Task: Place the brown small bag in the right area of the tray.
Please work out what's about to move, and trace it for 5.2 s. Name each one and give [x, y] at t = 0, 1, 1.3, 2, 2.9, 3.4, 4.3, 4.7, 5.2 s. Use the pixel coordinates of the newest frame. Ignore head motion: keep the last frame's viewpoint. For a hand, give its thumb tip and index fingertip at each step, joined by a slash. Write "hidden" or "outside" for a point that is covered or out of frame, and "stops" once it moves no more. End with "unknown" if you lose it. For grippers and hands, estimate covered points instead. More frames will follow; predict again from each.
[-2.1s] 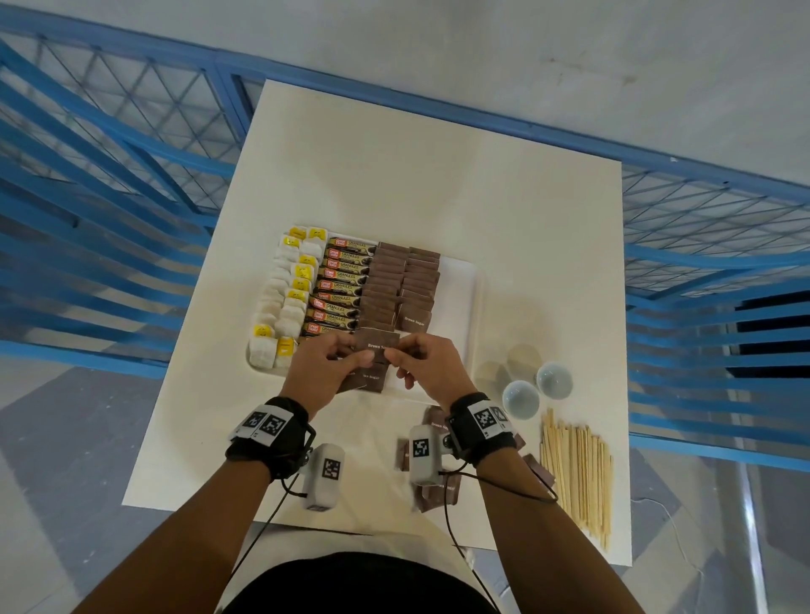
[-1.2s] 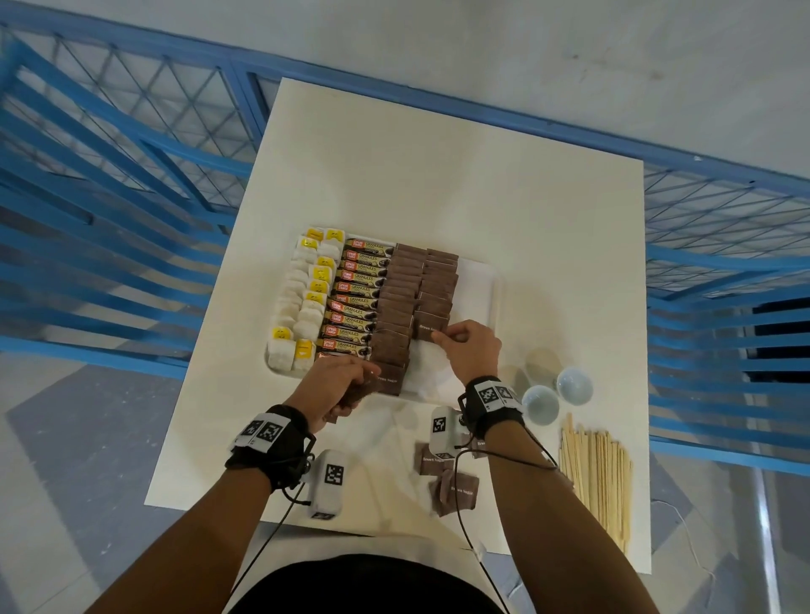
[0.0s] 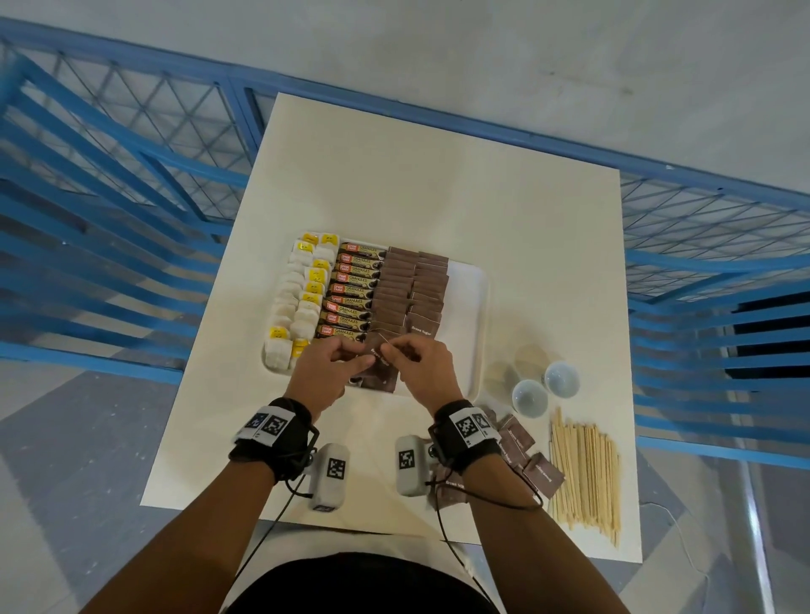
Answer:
brown sugar sachet: [376, 348] [386, 340] [429, 334] [422, 333] [422, 331] hidden hidden hidden hidden
brown sugar sachet: hidden [371, 368] [338, 393] [361, 390] [367, 368] [370, 359] [379, 343] stops
left hand: [368, 357]/[363, 351] [368, 347]/[364, 350] [355, 360]/[353, 365] [357, 388]/[363, 363] [361, 351]/[359, 344] [364, 338]/[362, 342] [384, 364]/[380, 359] [367, 350]/[370, 358] [371, 344]/[372, 352]
right hand: [384, 347]/[383, 349] [385, 355]/[395, 359] [428, 343]/[442, 354] [420, 338]/[437, 343] [378, 360]/[379, 354] [382, 348]/[383, 348] [386, 348]/[390, 345] [395, 342]/[395, 353] [399, 344]/[395, 341]

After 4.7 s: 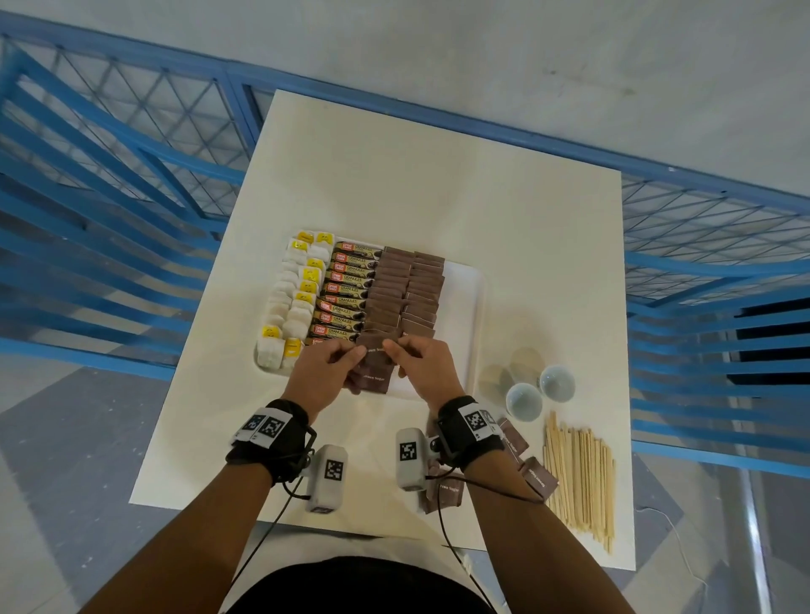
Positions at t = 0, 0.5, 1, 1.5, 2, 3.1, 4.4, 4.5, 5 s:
brown sugar sachet: [375, 348] [378, 343] [413, 343] stops
bunch of brown sugar sachets: hidden hidden hidden hidden [444, 432] [460, 443] [384, 412] [375, 412] [363, 384]
brown sugar sachet: hidden hidden hidden hidden hidden hidden [424, 385] [419, 382] [385, 366]
left hand: [359, 351]/[362, 358] [363, 344]/[364, 353] [365, 366]/[361, 371] [345, 369]/[346, 375] [381, 407]/[380, 408] [441, 458]/[444, 422] [392, 393]/[412, 389] [394, 389]/[407, 384] [373, 376]/[386, 359]
right hand: [387, 343]/[388, 354] [392, 345]/[388, 341] [411, 348]/[417, 349] [410, 342]/[426, 345] [469, 394]/[468, 391] [471, 467]/[477, 435] [407, 400]/[419, 392] [393, 397]/[405, 384] [406, 368]/[408, 369]

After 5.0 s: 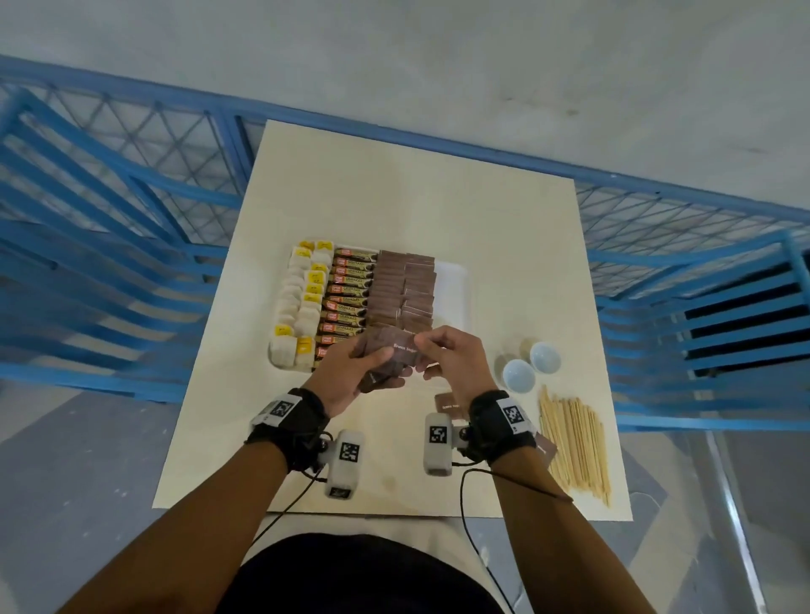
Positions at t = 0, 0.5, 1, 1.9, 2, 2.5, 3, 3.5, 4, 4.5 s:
bunch of brown sugar sachets: [380, 363] [394, 364] [374, 374] [369, 366] [369, 366] [372, 362] [367, 361] [363, 359] [367, 362] [359, 375]
brown sugar sachet: [399, 344] [416, 340] [427, 338] [418, 335] [417, 335] hidden hidden hidden hidden hidden
brown sugar sachet: hidden hidden hidden hidden hidden hidden [390, 358] [385, 360] [392, 345] [420, 344]
left hand: [390, 353]/[399, 339] [401, 349]/[406, 343] [379, 366]/[382, 360] [372, 371]/[379, 359] [376, 370]/[379, 357] [385, 357]/[381, 348] [377, 350]/[376, 345] [377, 347]/[376, 347] [379, 352]/[375, 354] [363, 380]/[366, 367]
right hand: [418, 343]/[420, 345] [424, 356]/[429, 349] [420, 345]/[431, 344] [417, 339]/[432, 337] [423, 336]/[435, 337] [388, 352]/[393, 348] [397, 347]/[393, 344] [398, 343]/[397, 343] [396, 355]/[405, 355] [418, 347]/[429, 350]

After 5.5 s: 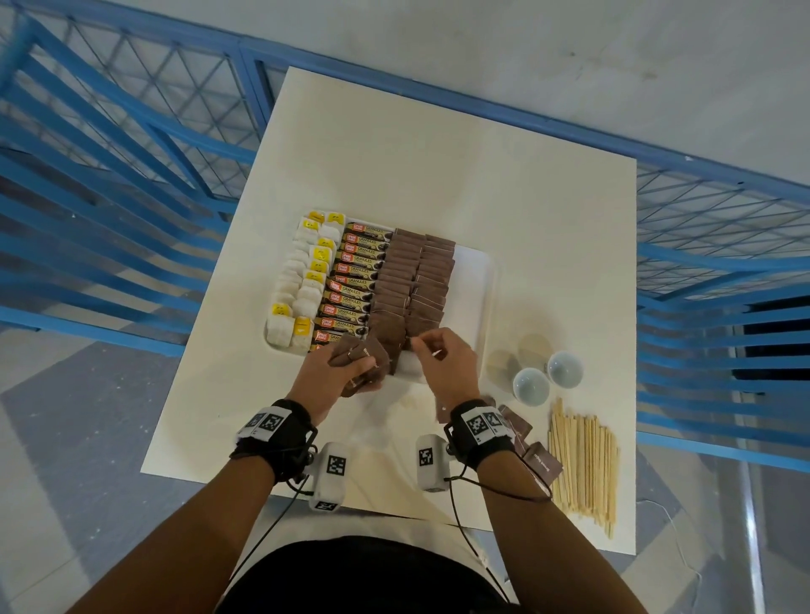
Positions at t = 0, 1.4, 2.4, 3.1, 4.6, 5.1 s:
bunch of brown sugar sachets: [361, 362] [357, 359] [354, 379] [357, 379] [364, 383] [368, 387]
brown sugar sachet: hidden [388, 347] [426, 347] [421, 343] hidden hidden
left hand: [370, 365]/[369, 353] [371, 352]/[371, 348] [358, 371]/[366, 368] [363, 372]/[369, 370] [377, 354]/[378, 351] [380, 356]/[380, 360]
right hand: [416, 340]/[420, 341] [384, 349]/[389, 352] [429, 357]/[437, 359] [418, 352]/[427, 354] [405, 347]/[408, 346] [409, 344]/[405, 350]

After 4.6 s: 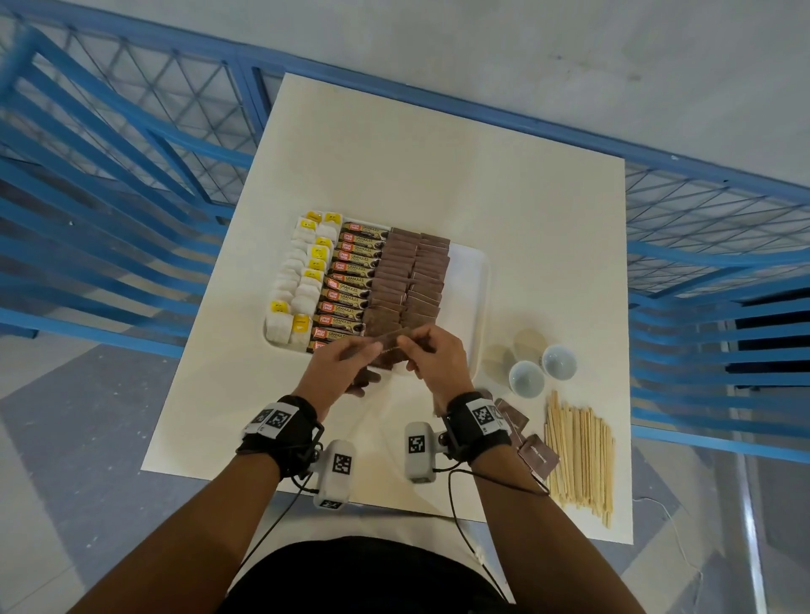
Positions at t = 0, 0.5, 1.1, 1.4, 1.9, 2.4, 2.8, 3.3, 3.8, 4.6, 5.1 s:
brown sugar sachet: [391, 344] [388, 346] [395, 360] [422, 347] [415, 346] [414, 350] hidden hidden hidden hidden hidden
brown sugar sachet: hidden hidden hidden [348, 376] [342, 377] [357, 375] [367, 384] [377, 368] [386, 367] [415, 353] [415, 352]
left hand: [375, 347]/[377, 345] [378, 350]/[379, 354] [379, 372]/[378, 369] [363, 371]/[367, 365] [349, 376]/[358, 368] [352, 381]/[360, 364] [364, 360]/[377, 369] [367, 367]/[378, 370] [370, 382]/[372, 381] [348, 385]/[358, 385] [385, 380]/[392, 380]
right hand: [403, 340]/[405, 340] [406, 338]/[402, 344] [398, 369]/[403, 370] [426, 351]/[431, 355] [410, 350]/[428, 353] [423, 343]/[437, 349] [376, 366]/[379, 362] [385, 357]/[392, 354] [400, 363]/[396, 370] [415, 362]/[425, 365] [444, 366]/[446, 362]

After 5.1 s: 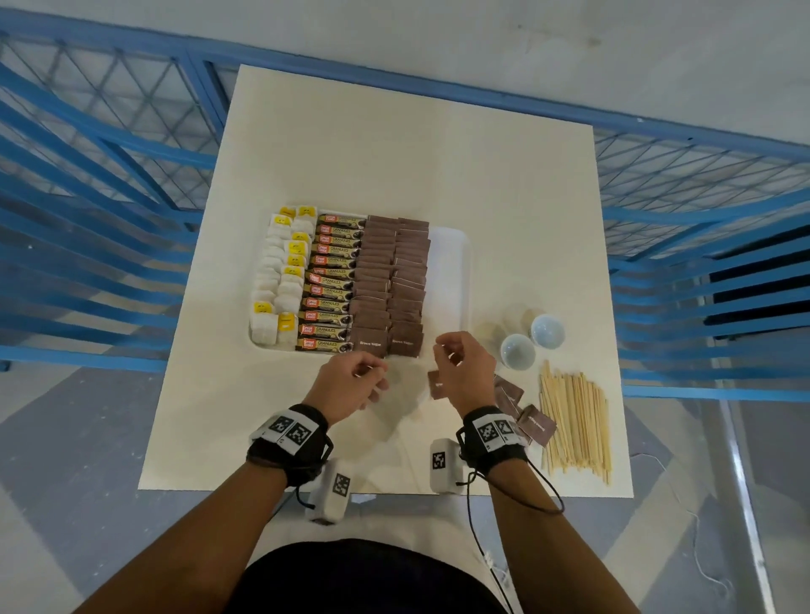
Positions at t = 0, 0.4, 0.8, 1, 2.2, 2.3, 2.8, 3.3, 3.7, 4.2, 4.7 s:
bunch of brown sugar sachets: [502, 395] [483, 388] [487, 392] [489, 395] [433, 402] [428, 388] [377, 368] [374, 368] [368, 371] [353, 379] [347, 376]
brown sugar sachet: hidden hidden hidden hidden hidden hidden hidden hidden [382, 356] [410, 352] [406, 346]
left hand: [379, 369]/[385, 368] [444, 396]/[453, 385] [462, 403]/[460, 373] [464, 406]/[465, 375] [383, 382]/[390, 374] [379, 378]/[391, 371] [372, 364]/[377, 356] [377, 353]/[383, 350] [368, 345]/[379, 348] [357, 369]/[364, 369] [350, 381]/[353, 369]
right hand: [436, 348]/[437, 344] [484, 406]/[504, 393] [492, 413]/[508, 390] [489, 413]/[504, 396] [431, 411]/[438, 395] [424, 400]/[434, 386] [384, 374]/[394, 351] [399, 354]/[398, 355] [391, 368]/[398, 355] [419, 360]/[425, 356] [409, 350]/[414, 346]

